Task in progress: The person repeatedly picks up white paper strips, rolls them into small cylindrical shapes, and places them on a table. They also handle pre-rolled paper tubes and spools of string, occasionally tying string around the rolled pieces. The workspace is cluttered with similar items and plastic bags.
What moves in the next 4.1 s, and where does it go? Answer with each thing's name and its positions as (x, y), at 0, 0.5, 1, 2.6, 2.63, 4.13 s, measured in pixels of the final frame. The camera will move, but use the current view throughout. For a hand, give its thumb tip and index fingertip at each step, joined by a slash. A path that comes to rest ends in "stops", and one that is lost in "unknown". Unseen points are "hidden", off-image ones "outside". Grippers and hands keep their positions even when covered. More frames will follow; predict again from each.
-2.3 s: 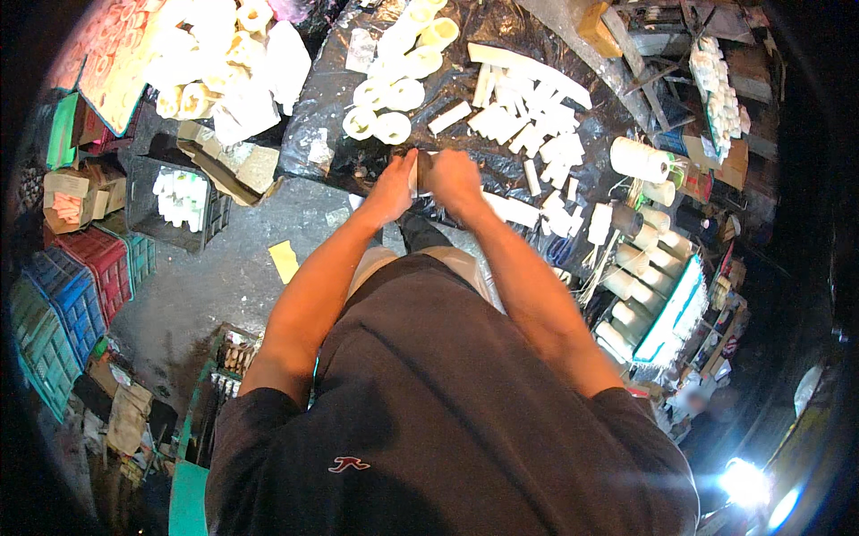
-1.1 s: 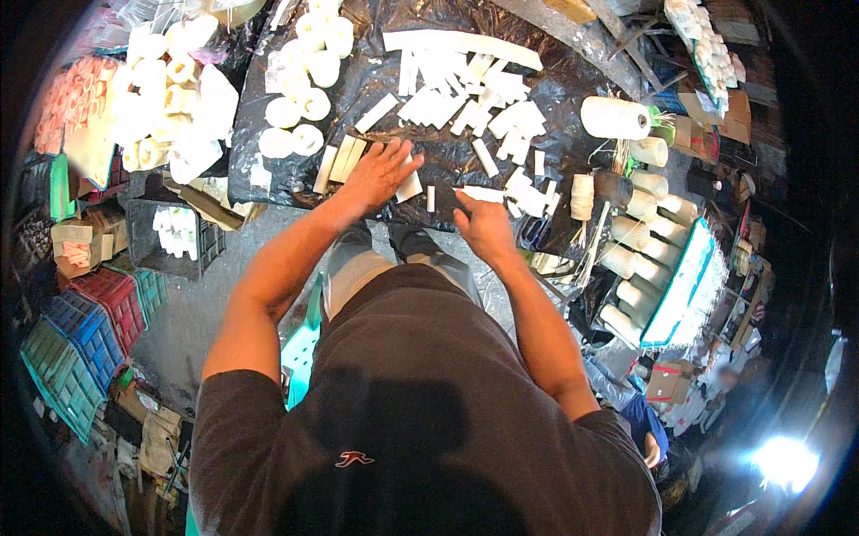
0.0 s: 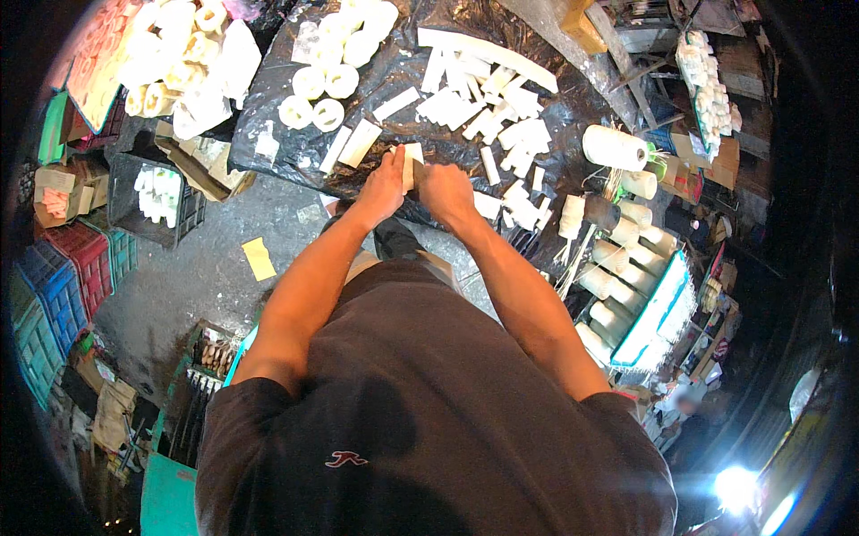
metal scraper: (420, 174) (413, 165) (421, 170) (442, 178) (442, 178) (468, 204)
small white block: (485, 205) (485, 205) (485, 205) (429, 178) (429, 179) (439, 179)
left hand: (400, 190)/(397, 145) (399, 190)/(397, 146) (395, 184)/(395, 141) (422, 198)/(425, 162) (422, 197)/(425, 161) (421, 191)/(441, 167)
right hand: (425, 180)/(429, 183) (420, 164)/(423, 164) (433, 173)/(434, 157) (450, 185)/(453, 182) (448, 184)/(451, 182) (477, 214)/(480, 201)

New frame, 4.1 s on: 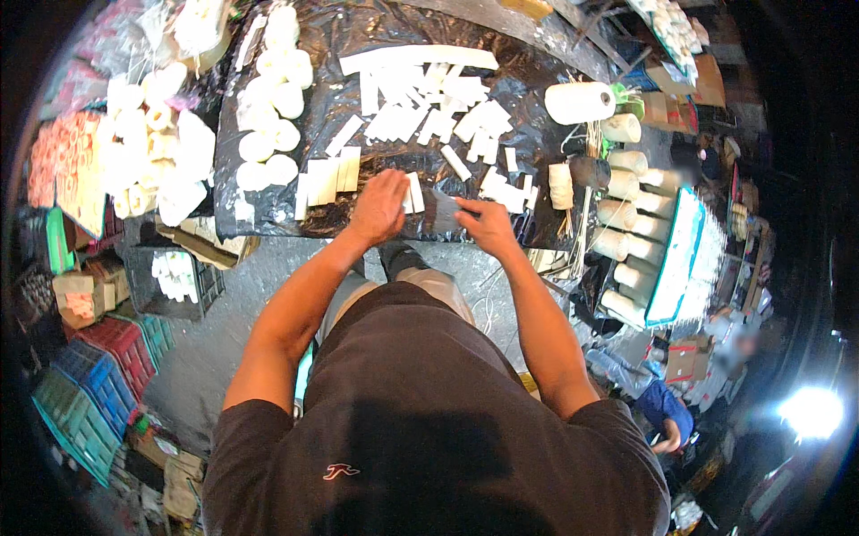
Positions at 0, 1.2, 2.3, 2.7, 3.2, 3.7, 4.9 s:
metal scraper: (447, 208) (441, 219) (432, 199) (427, 195) (434, 192) (431, 207) (417, 192)
left hand: (399, 210)/(410, 181) (408, 212)/(407, 177) (415, 217)/(415, 176) (415, 218)/(414, 178) (413, 213)/(421, 170) stops
right hand: (457, 215)/(459, 201) (448, 229)/(450, 215) (437, 212)/(442, 201) (430, 199)/(436, 196) (440, 191)/(442, 183) (440, 217)/(441, 204) (422, 195)/(430, 193)

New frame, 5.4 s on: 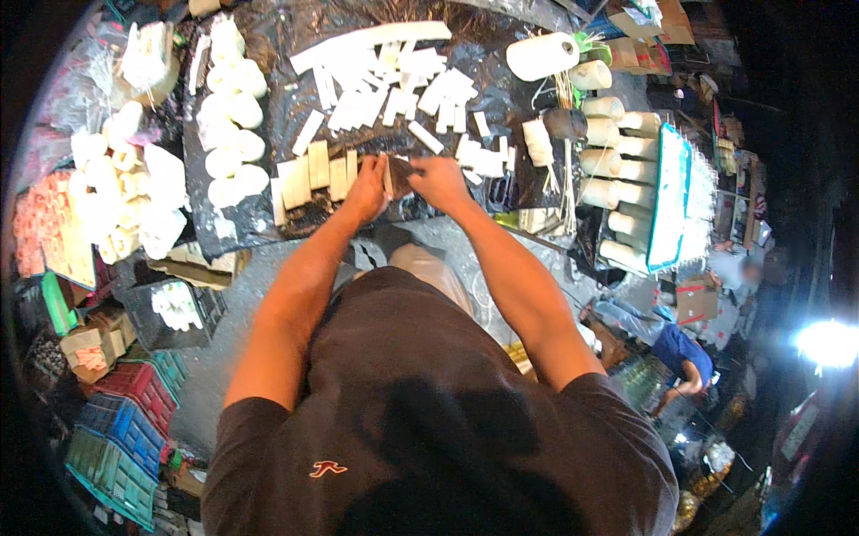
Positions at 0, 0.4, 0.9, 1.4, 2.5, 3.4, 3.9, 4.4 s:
metal scraper: (401, 173) (420, 187) (377, 186) (382, 186) (418, 156) (406, 183) (425, 183) (392, 170)
long white strip: (369, 38) (369, 38) (369, 38) (369, 38) (402, 13) (418, 163) (379, 179) (339, 197)
small white block: (387, 176) (388, 174) (347, 177) (329, 185) hidden hidden hidden hidden
left hand: (383, 195)/(383, 153) (393, 186)/(369, 154) (360, 183)/(346, 165) (310, 196)/(271, 170) (330, 84)/(326, 54) (317, 244)/(314, 205) (335, 222)/(329, 185) (381, 193)/(376, 163)
right hand: (415, 179)/(418, 170) (432, 197)/(433, 182) (387, 198)/(381, 178) (397, 191)/(395, 180) (428, 166)/(432, 153) (417, 179)/(414, 174) (440, 192)/(440, 186) (402, 174)/(406, 173)

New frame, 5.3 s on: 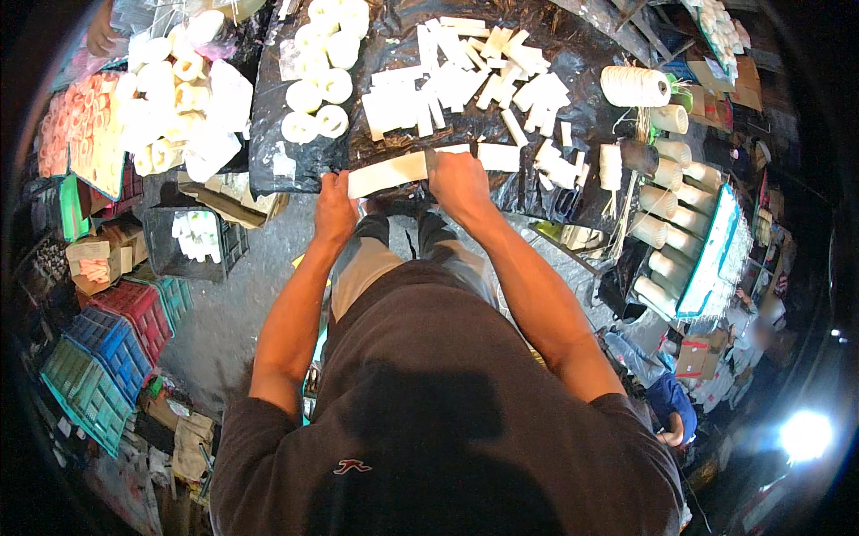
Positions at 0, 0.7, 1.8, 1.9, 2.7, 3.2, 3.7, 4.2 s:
metal scraper: (432, 163) (404, 166) (379, 158) (378, 157) (382, 160) (379, 162) (404, 155) (471, 184)
small white block: hidden hidden (381, 162) (381, 163) (382, 164) (384, 164) (379, 164) (364, 145)
left hand: (352, 199)/(346, 172) (365, 192)/(359, 162) (382, 181)/(370, 147) (382, 181)/(371, 146) (386, 182)/(371, 147) (388, 182)/(371, 149) (383, 178)/(369, 149) (418, 166)/(430, 146)
right hand: (440, 168)/(442, 169) (413, 176)/(420, 173) (391, 168)/(396, 162) (390, 168)/(396, 162) (393, 171)/(396, 159) (389, 172)/(392, 162) (418, 156)/(419, 146) (482, 195)/(484, 180)

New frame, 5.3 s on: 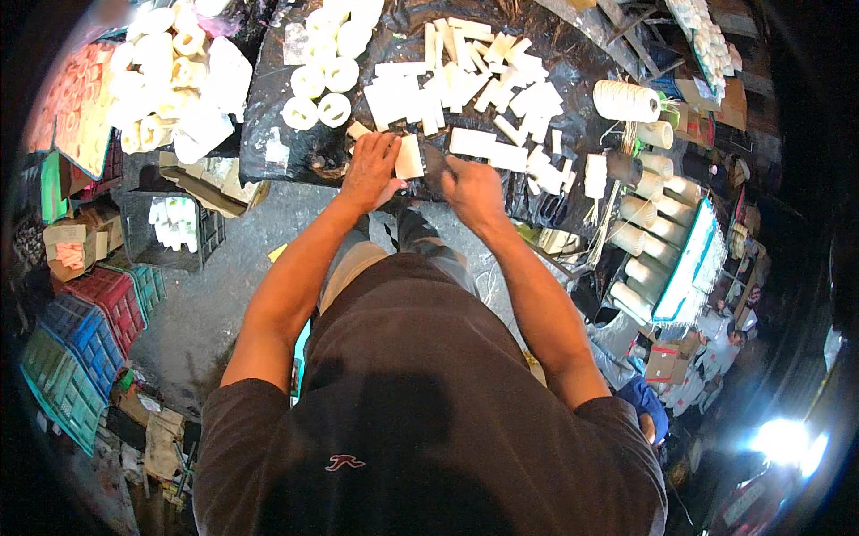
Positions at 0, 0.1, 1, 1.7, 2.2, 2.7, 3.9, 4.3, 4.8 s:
metal scraper: (436, 166) (419, 165) (411, 155) (484, 194) (474, 175) (470, 164) (520, 197) (512, 212) (509, 210)
small white block: (472, 142) (472, 142) (472, 142) (477, 140) (464, 163) (458, 170) hidden hidden hidden
small white block: (509, 157) (509, 157) (509, 157) (509, 157) (509, 157) (509, 157) (509, 157) (509, 157) (470, 166)
left hand: (401, 183)/(401, 139) (399, 184)/(399, 142) (397, 176)/(402, 138) (464, 156)/(468, 133) (445, 182)/(455, 145) (448, 186)/(455, 146) (484, 185)/(492, 169) (473, 161)/(478, 139) (478, 187)/(460, 157)
right hand: (448, 173)/(452, 168) (431, 170)/(435, 166) (424, 158)/(427, 158) (501, 196)/(503, 190) (480, 183)/(484, 174) (475, 168)/(479, 172) (524, 199)/(528, 191) (527, 216)/(528, 208) (522, 218)/(524, 211)

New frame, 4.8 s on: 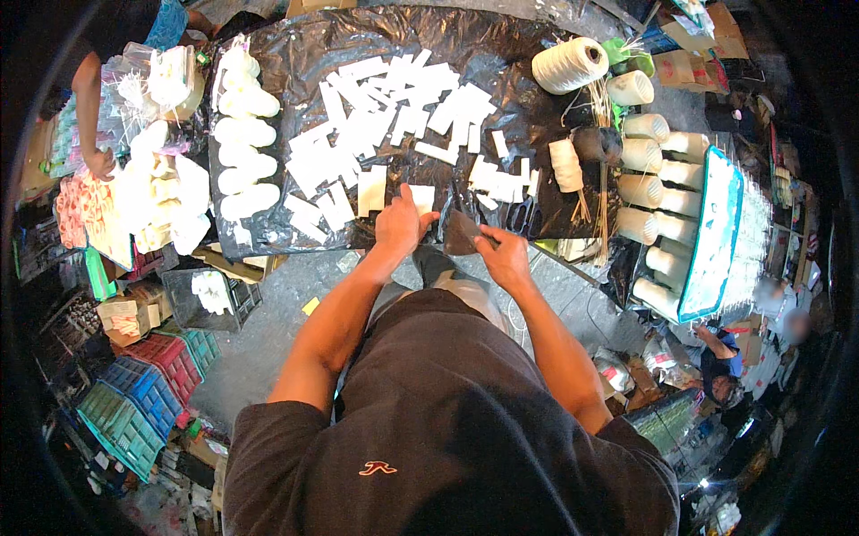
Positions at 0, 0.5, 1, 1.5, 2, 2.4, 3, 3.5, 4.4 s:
metal scraper: (463, 233) (428, 206) (432, 207) (435, 208) (438, 208) (459, 222) (451, 164) hidden hidden
small white block: (419, 198) (422, 196) (422, 191) (417, 187) (419, 200) (436, 206) hidden hidden hidden
left hand: (431, 217)/(405, 192) (418, 222)/(425, 190) (418, 217)/(429, 193) (417, 210)/(429, 193) (415, 208)/(420, 185) (429, 218)/(404, 184) (365, 209)/(350, 180) (320, 231)/(288, 231) (266, 332)/(253, 326)
right hand: (478, 239)/(484, 229) (436, 208)/(441, 210) (416, 196)/(428, 207) (416, 193)/(426, 197) (456, 208)/(462, 201) (473, 226)/(477, 218) (468, 168)/(472, 156) (480, 113)/(480, 110) (433, 117)/(454, 114)

